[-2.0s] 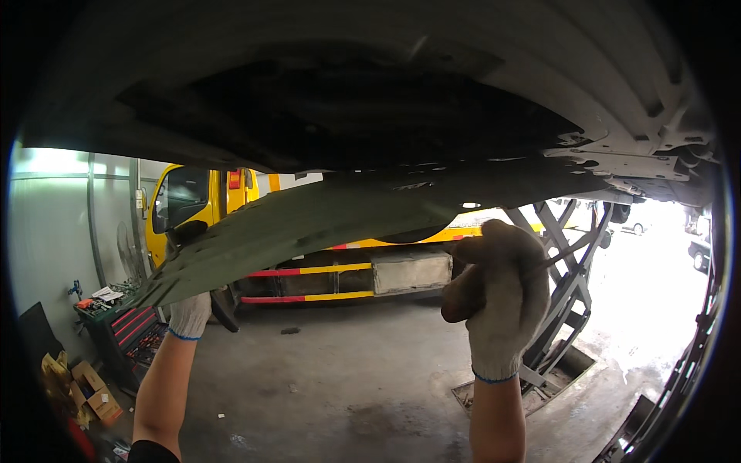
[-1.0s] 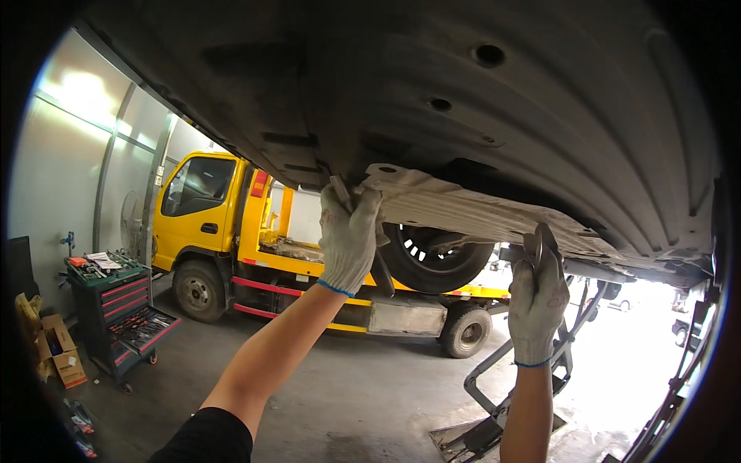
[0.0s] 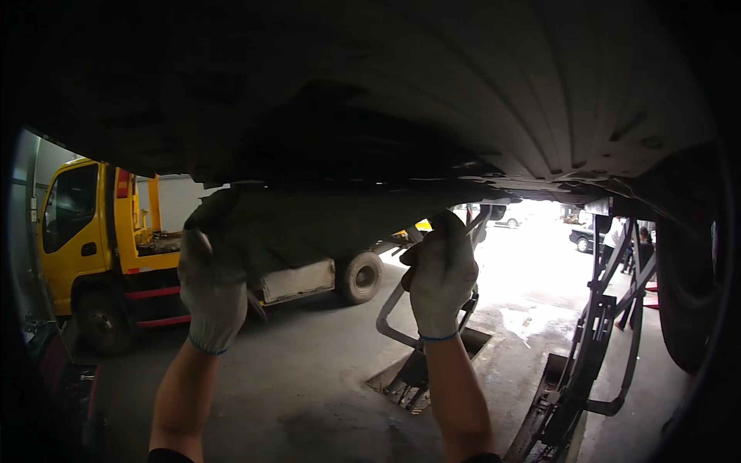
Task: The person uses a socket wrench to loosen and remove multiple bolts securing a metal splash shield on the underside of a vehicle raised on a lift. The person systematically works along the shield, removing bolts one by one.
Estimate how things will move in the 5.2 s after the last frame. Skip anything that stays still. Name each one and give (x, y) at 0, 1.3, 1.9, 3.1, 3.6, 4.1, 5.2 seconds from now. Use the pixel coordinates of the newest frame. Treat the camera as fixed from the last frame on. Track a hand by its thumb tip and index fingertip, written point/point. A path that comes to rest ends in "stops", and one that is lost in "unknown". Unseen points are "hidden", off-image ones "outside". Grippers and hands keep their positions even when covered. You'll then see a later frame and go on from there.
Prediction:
socket wrench with black handle: (222, 264) (337, 426) (315, 428) (299, 405) (300, 401) (300, 397) hidden
red and black flathead screwdriver: (449, 245) (459, 435) (315, 425) (297, 404) (300, 398) (302, 392) hidden
ribbed metal splash shield: (324, 220) (422, 230) stops
left hand: (231, 234)/(218, 206) (349, 430)/(370, 415) (312, 432)/(320, 438) (296, 413)/(298, 417) (299, 417)/(301, 420) (301, 400)/(306, 406) (290, 439)/(296, 448)
right hand: (436, 232)/(434, 212) (452, 438)/(458, 420) (306, 441)/(326, 426) (538, 141)/(547, 137) (545, 148)/(555, 131) (311, 356)/(335, 326) (280, 443)/(290, 436)

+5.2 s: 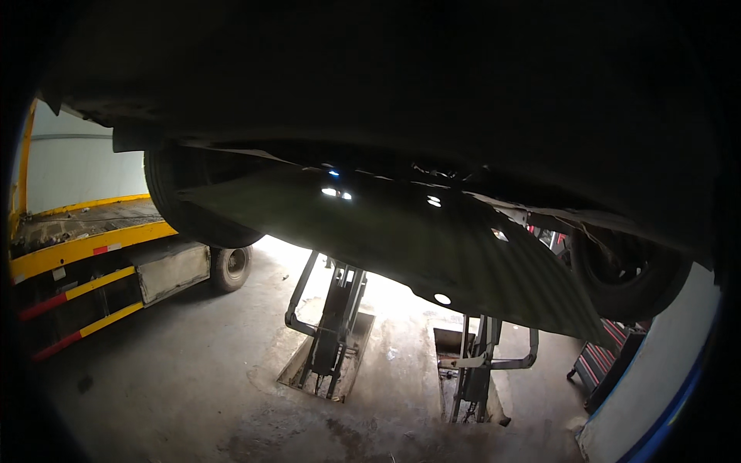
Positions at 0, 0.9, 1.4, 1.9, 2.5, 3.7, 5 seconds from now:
socket wrench with black handle: hidden (471, 450) (474, 432) (520, 433) (673, 389) (684, 371) (504, 205)
red and black flathead screwdriver: hidden (491, 449) (491, 410) (504, 265) (507, 218) (501, 211) (485, 211)
ribbed metal splash shield: (405, 237) (405, 237) (405, 237) (344, 238) (374, 112) (392, 110) (347, 55)
left hand: outside (483, 444)/(482, 446) (483, 424)/(475, 419) (635, 327)/(607, 345) unknown
right hand: outside (489, 453)/(487, 447) (490, 414)/(486, 404) (519, 245)/(508, 238) (514, 214)/(504, 205) (505, 210)/(501, 202) (490, 205)/(485, 201)

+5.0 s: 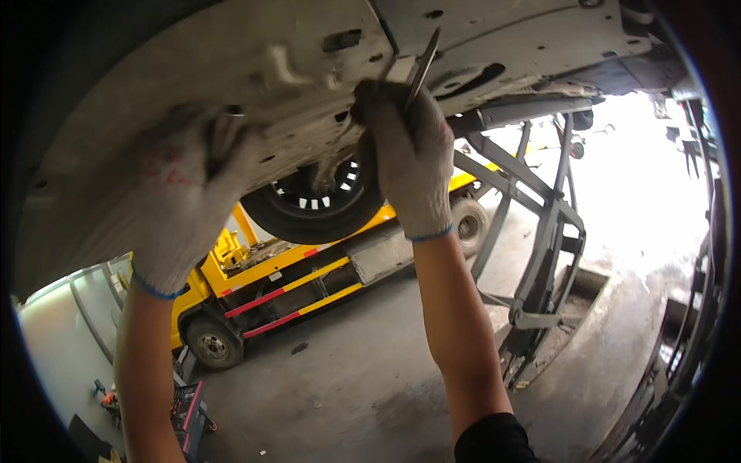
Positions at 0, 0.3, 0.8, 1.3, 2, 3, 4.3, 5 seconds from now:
socket wrench with black handle: (218, 162) (194, 167) (160, 204) (138, 224) (168, 206) (217, 160) (203, 177) (198, 177)
red and black flathead screwdriver: (405, 113) (422, 110) (365, 134) (422, 117) (415, 122) (283, 144) (374, 314) (258, 197)
ribbed metal splash shield: (220, 104) (203, 110) (198, 132) (197, 130) (207, 121) (263, 93) (238, 127) (219, 126)
left hand: (236, 149)/(224, 125) (243, 133)/(235, 132) (190, 163)/(182, 155) (163, 188)/(158, 184) (194, 174)/(191, 167) (272, 122)/(258, 118) (228, 160)/(227, 162) (261, 127)/(263, 101)
right hand: (375, 99)/(366, 98) (388, 105)/(382, 91) (343, 137)/(342, 116) (393, 112)/(391, 96) (384, 114)/(382, 107) (290, 166)/(298, 138) (372, 337)/(364, 315) (261, 192)/(290, 142)

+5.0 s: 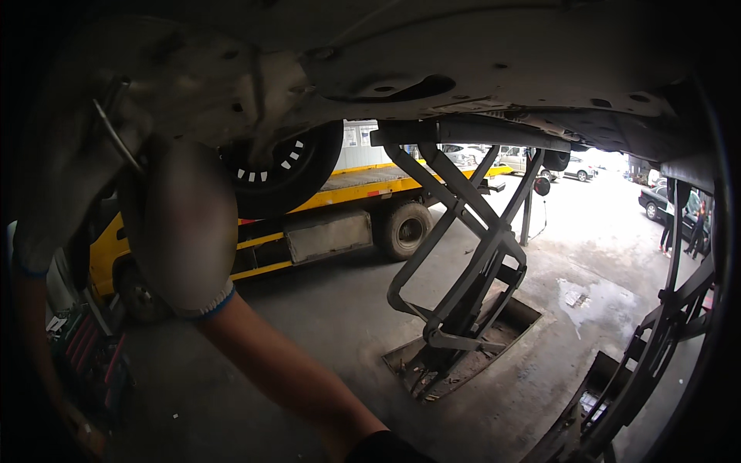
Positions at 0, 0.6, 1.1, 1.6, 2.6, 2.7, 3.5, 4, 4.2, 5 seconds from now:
socket wrench with black handle: (98, 145) (160, 105) (140, 123) (147, 115) (213, 115) (215, 116) (215, 111) (219, 106) (217, 107) (204, 107)
red and black flathead screwdriver: (141, 171) (211, 130) (287, 99) (309, 93) (326, 91) (329, 88) (335, 403) (307, 332) (303, 232) (278, 183)
ribbed metal splash shield: (162, 81) (149, 59) (98, 70) (89, 74) (96, 79) (96, 77) (106, 85) (119, 73) (120, 72) (127, 70)
small metal bolt: hidden hidden (265, 62) (275, 48) hidden hidden hidden (270, 42) stops
left hand: (160, 102)/(174, 74) (194, 111)/(205, 90) (179, 117)/(169, 119) (186, 104)/(192, 93) (216, 117)/(220, 86) (226, 117)/(229, 83) (225, 103)/(226, 77) (229, 92)/(247, 62) (225, 95)/(238, 68) (219, 94)/(231, 66)
right hand: (147, 166)/(182, 121) (232, 124)/(239, 115) (254, 69)/(247, 75) (259, 58)/(266, 69) (279, 54)/(279, 63) (280, 54)/(281, 64) (326, 403)/(326, 414) (309, 353)/(310, 326) (302, 267)/(309, 225) (289, 220)/(270, 190)

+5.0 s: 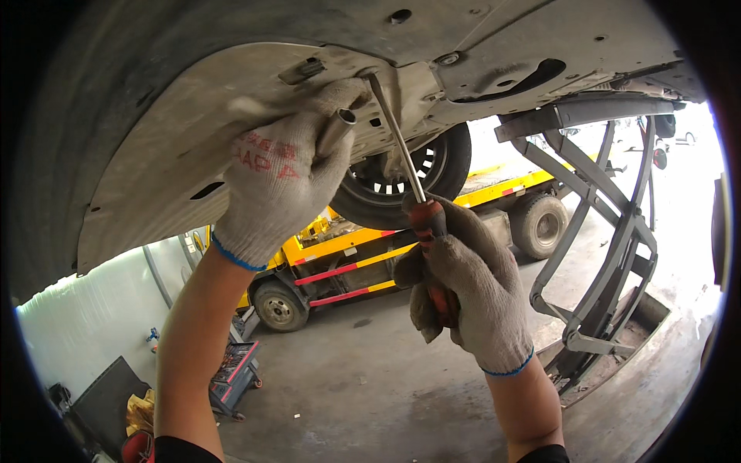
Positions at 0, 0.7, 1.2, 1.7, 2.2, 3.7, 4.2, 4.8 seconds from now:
socket wrench with black handle: (324, 145) (322, 151) (314, 174) (352, 182) (360, 191) outside outside (341, 365)
red and black flathead screwdriver: (421, 204) (418, 205) (394, 210) (405, 202) (410, 209) outside (408, 450) (382, 368)
left hand: (336, 130)/(337, 103) (345, 144)/(335, 135) (371, 150)/(352, 149) (394, 125)/(380, 156) (399, 121)/(396, 157) outside (400, 450)/(399, 449) (352, 347)/(361, 354)
right hand: (441, 238)/(413, 211) (447, 224)/(388, 236) (429, 225)/(347, 221) (394, 260)/(416, 221) (406, 259)/(394, 245) outside outside/(406, 452) (384, 378)/(389, 364)

